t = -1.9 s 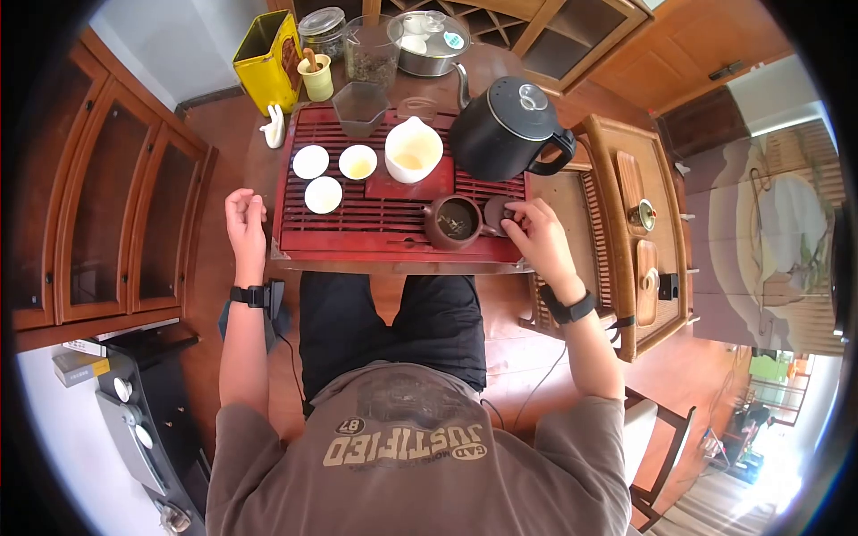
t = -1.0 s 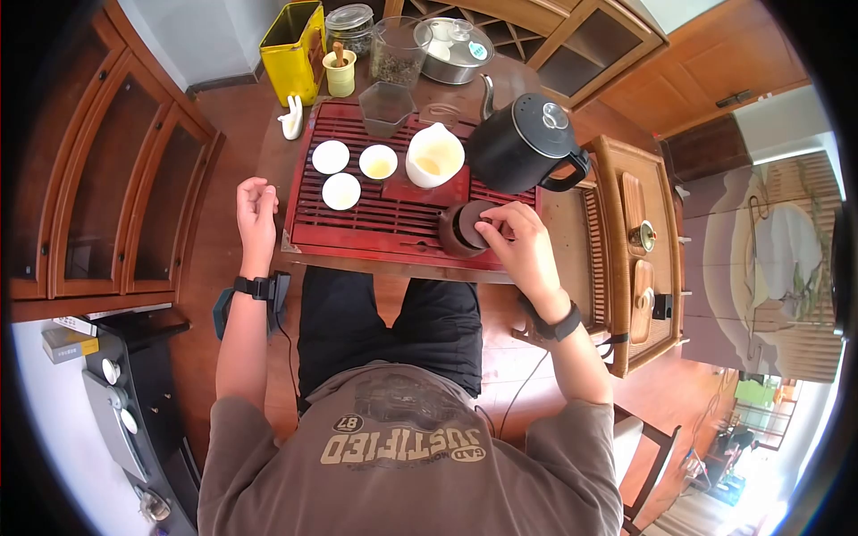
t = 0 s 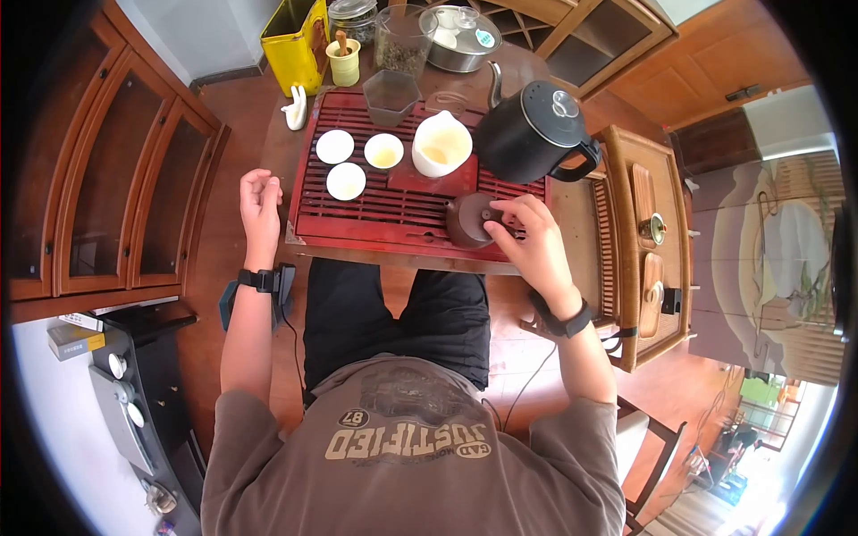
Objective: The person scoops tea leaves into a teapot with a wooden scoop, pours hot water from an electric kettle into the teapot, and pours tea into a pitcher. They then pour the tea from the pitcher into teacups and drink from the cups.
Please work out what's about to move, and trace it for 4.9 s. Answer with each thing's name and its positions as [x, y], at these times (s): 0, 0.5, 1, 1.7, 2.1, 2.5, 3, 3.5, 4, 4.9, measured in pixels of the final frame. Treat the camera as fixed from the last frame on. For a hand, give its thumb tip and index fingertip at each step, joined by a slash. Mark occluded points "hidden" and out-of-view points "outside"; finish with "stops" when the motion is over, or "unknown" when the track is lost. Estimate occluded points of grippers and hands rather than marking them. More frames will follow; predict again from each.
brown clay teapot: [471, 221] [471, 221] [471, 221] [471, 221] [471, 221] [473, 224] [490, 222] [513, 206] [515, 204] [492, 210]
brown clay teapot lid: [480, 217] [483, 216] [493, 210] [479, 216] [481, 216] [478, 219] [496, 217] [521, 200] [522, 198] [501, 205]
right hand: [493, 226]/[497, 211] [491, 221]/[494, 209] [501, 214]/[505, 203] [488, 223]/[491, 211] [509, 213]/[508, 204] [512, 235]/[503, 252] [524, 236]/[517, 257] [548, 223]/[542, 245] [550, 219]/[547, 242] [537, 221]/[535, 219]

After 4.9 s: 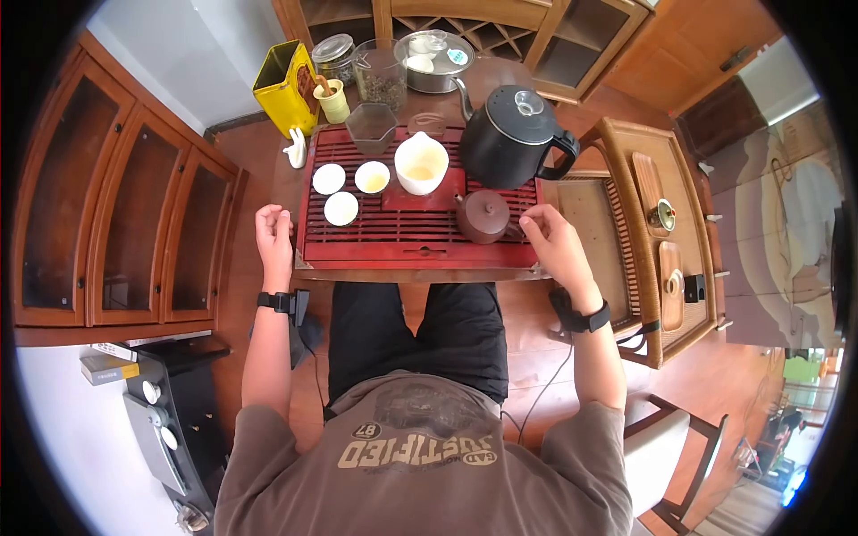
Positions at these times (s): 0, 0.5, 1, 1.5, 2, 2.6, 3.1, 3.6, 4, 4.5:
brown clay teapot lid: [487, 212] [485, 211] [492, 204] [511, 188] [492, 206] [484, 212] stops
right hand: [523, 222]/[523, 220] [491, 217]/[495, 205] [499, 208]/[502, 196] [520, 190]/[520, 180] [501, 204]/[502, 192] [491, 216]/[493, 206] [490, 215]/[494, 207] [486, 213]/[494, 206] [506, 198]/[503, 199] [527, 217]/[518, 226]

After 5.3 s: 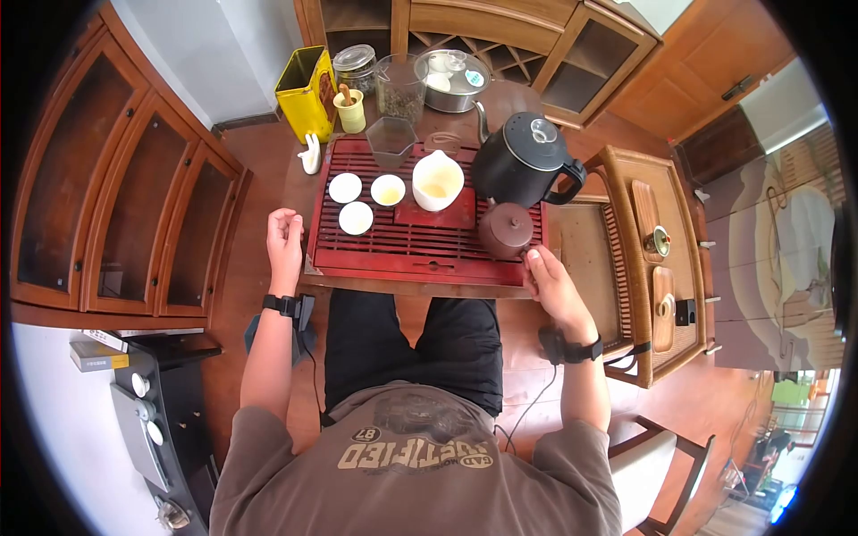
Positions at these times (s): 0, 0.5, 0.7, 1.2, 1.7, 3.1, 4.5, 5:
brown clay teapot lid: [512, 225] [510, 225] [510, 223] [506, 222] [500, 225] stops
right hand: [529, 252]/[526, 271] [533, 250]/[531, 271] [535, 248]/[532, 269] [530, 247]/[528, 269] [526, 248]/[526, 269] [510, 235]/[513, 221] [512, 224]/[514, 216] [512, 250]/[516, 256]

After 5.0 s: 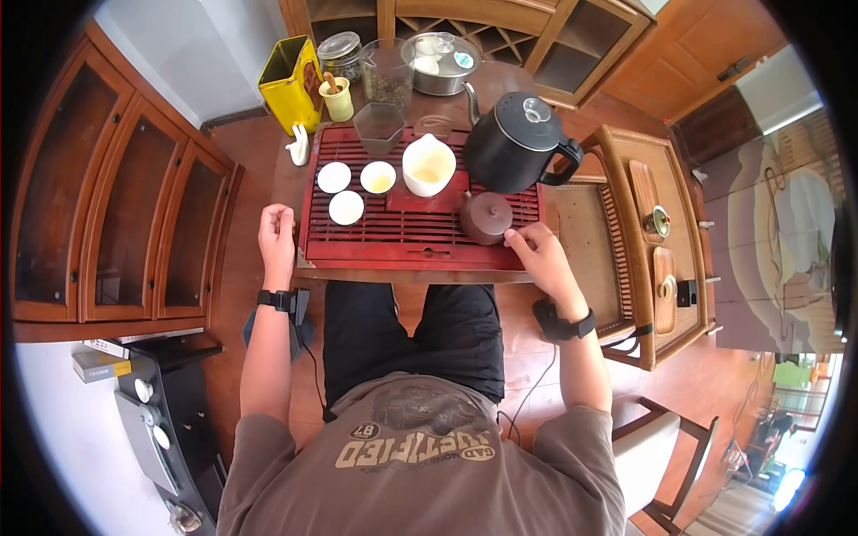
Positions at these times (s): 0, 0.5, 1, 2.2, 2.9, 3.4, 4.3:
brown clay teapot lid: [491, 213] [491, 213] [491, 213] [491, 216] [505, 208] [509, 208] [501, 210]
right hand: [509, 234]/[513, 239] [511, 226]/[517, 236] [513, 216]/[516, 222] [507, 241]/[501, 262] [528, 241]/[526, 264] [532, 241]/[532, 263] [524, 237]/[523, 256]

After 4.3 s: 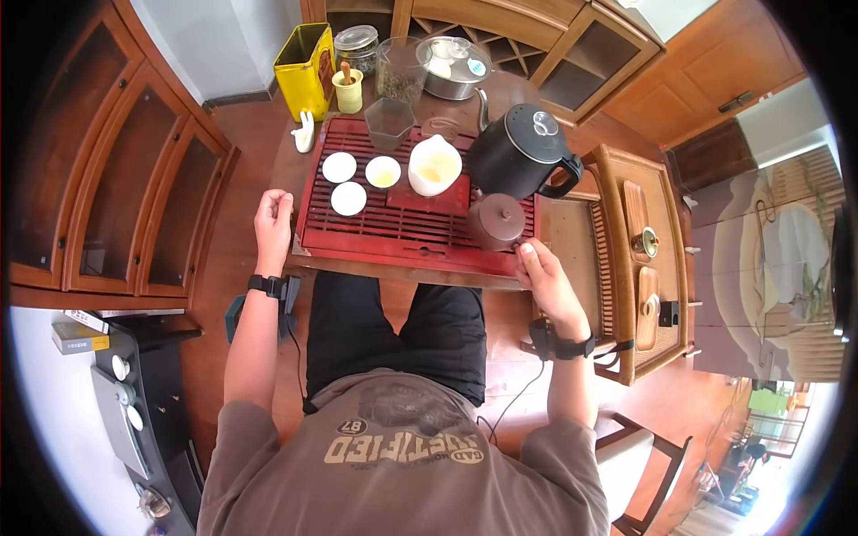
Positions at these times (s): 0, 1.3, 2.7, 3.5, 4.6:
brown clay teapot: [496, 222] [479, 226] stops
right hand: [522, 244]/[519, 262] [493, 227]/[495, 216] [512, 213]/[509, 205] [503, 228]/[504, 218] [511, 215]/[512, 207]

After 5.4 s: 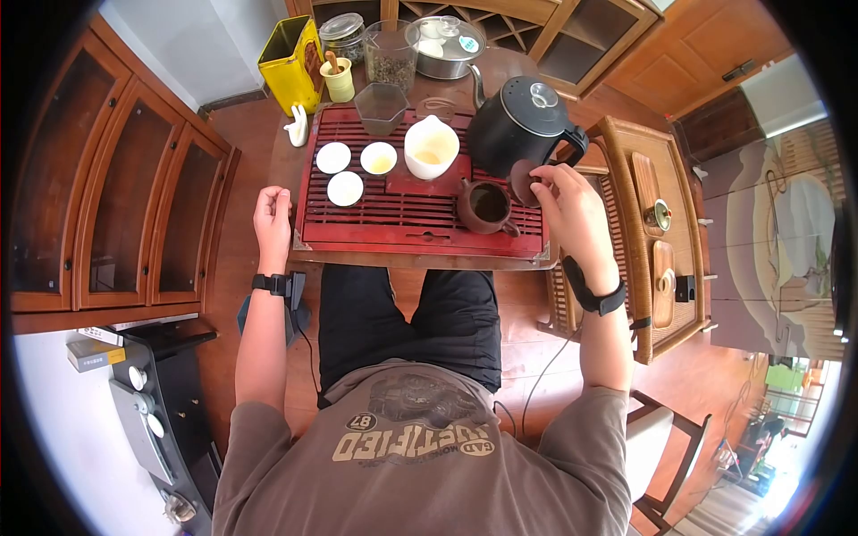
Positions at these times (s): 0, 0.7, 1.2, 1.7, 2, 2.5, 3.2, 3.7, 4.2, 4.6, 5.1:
brown clay teapot: [484, 206] [484, 206] [484, 206] [484, 206] [484, 206] [484, 206] [488, 218] [507, 219] [499, 207] [496, 199] [497, 200]
brown clay teapot lid: [526, 182] [489, 200] [489, 201] [487, 203] [487, 202] [489, 202] [490, 212] [513, 213] [507, 200] [508, 190] [508, 192]
right hand: [539, 187]/[539, 178] [500, 204]/[502, 194] [500, 204]/[502, 195] [498, 206]/[498, 196] [495, 207]/[496, 196] [511, 226]/[512, 228] [502, 241]/[493, 266] [527, 240]/[516, 263] [537, 228]/[530, 258] [540, 221]/[529, 250] [540, 221]/[532, 250]

